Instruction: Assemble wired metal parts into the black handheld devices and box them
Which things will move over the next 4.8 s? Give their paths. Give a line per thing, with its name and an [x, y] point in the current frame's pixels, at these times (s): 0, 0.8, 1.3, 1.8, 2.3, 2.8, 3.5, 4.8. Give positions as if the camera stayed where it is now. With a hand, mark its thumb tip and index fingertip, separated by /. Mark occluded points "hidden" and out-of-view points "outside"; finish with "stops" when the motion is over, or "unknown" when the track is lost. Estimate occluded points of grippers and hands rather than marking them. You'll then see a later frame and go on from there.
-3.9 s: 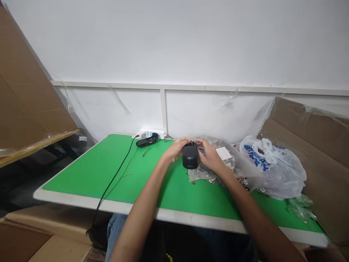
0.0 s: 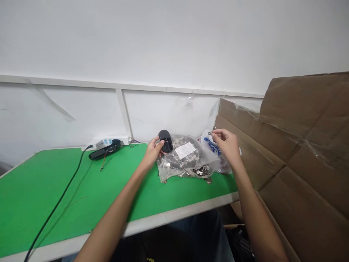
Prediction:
metal contact with red wire: hidden hidden hidden hidden [217, 135] [223, 137] [206, 167] [172, 134]
small bunch of wired metal contacts: hidden hidden hidden hidden hidden [217, 132] [211, 176] [182, 184]
right hand: [212, 135]/[211, 135] [216, 146]/[213, 148] [213, 143]/[213, 145] [212, 140]/[211, 140] [217, 136]/[214, 139] [229, 139]/[224, 138] [207, 168]/[203, 164] [173, 131]/[173, 129]

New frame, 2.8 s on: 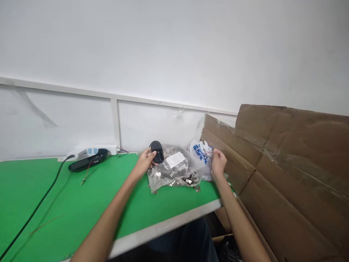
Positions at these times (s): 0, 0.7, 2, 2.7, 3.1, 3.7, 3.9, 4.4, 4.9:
metal contact with red wire: [210, 148] [196, 175] [166, 144] [166, 149] [162, 152] [161, 154] stops
small bunch of wired metal contacts: [205, 143] [201, 183] [174, 194] stops
left hand: [155, 152]/[155, 149] [158, 151]/[157, 149] [158, 154]/[154, 146] [151, 157]/[153, 150] [155, 147]/[158, 153] [156, 148]/[162, 153] stops
right hand: [215, 149]/[211, 149] [197, 175]/[194, 173] [167, 142]/[166, 140] [167, 149]/[167, 150] [163, 153]/[164, 152] [161, 156]/[160, 156] stops

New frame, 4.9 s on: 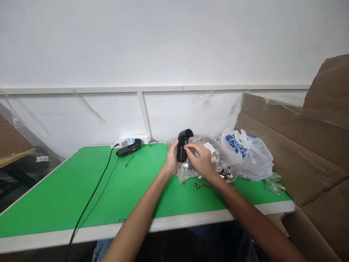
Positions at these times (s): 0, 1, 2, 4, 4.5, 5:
left hand: [179, 139]/[189, 141] [179, 140]/[188, 149] [179, 141]/[188, 148] [179, 144]/[188, 150] stops

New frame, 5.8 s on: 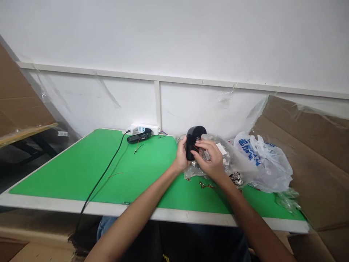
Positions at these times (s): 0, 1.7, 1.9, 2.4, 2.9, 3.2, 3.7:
black handheld device shell: [194, 141] [198, 143] [214, 135] [197, 143] [197, 145] [195, 143] [191, 139]
metal contact with red wire: [195, 144] [200, 142] [213, 134] [205, 147] [206, 149] [202, 147] [196, 147]
left hand: [186, 136]/[198, 140] [194, 134]/[205, 142] [203, 141]/[199, 130] [206, 151]/[199, 134] [203, 149]/[200, 138] [201, 146]/[198, 137] [197, 138]/[197, 140]
right hand: [194, 151]/[194, 146] [202, 142]/[202, 143] [215, 135]/[214, 135] [200, 145]/[199, 143] [198, 147]/[197, 146] [200, 146]/[199, 145] [216, 136]/[208, 134]

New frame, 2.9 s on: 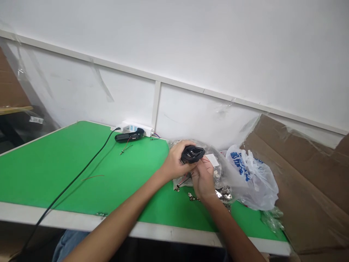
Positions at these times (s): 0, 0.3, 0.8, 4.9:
black handheld device shell: [193, 154] [191, 152] [187, 147] hidden
metal contact with red wire: [202, 159] [197, 157] [191, 156] hidden
left hand: [199, 160]/[196, 148] [197, 157]/[194, 145] [194, 147]/[193, 149] [199, 205]/[196, 195]
right hand: [194, 157]/[192, 155] [196, 155]/[194, 154] [213, 147]/[204, 144] unknown

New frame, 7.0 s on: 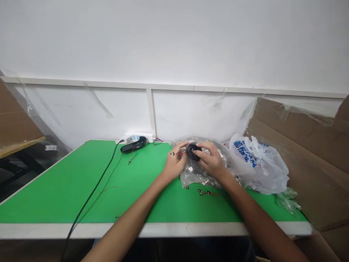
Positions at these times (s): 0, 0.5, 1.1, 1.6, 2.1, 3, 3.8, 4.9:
black handheld device shell: [194, 151] [191, 156] [193, 158] [193, 159] [194, 150] [187, 148] [187, 150] [186, 151]
metal contact with red wire: [176, 154] [176, 161] [176, 164] [177, 164] [185, 137] [171, 148] [172, 152] [173, 156]
left hand: [187, 152]/[189, 143] [188, 159]/[195, 146] [188, 161]/[196, 147] [189, 161]/[195, 150] [194, 159]/[192, 146] [186, 153]/[187, 146] [183, 155]/[189, 145] [188, 158]/[189, 147]
right hand: [197, 156]/[191, 153] [195, 159]/[190, 154] [196, 161]/[190, 153] [195, 161]/[192, 153] [194, 152]/[194, 148] [191, 155]/[190, 154] [191, 156]/[190, 156] [190, 158]/[188, 158]

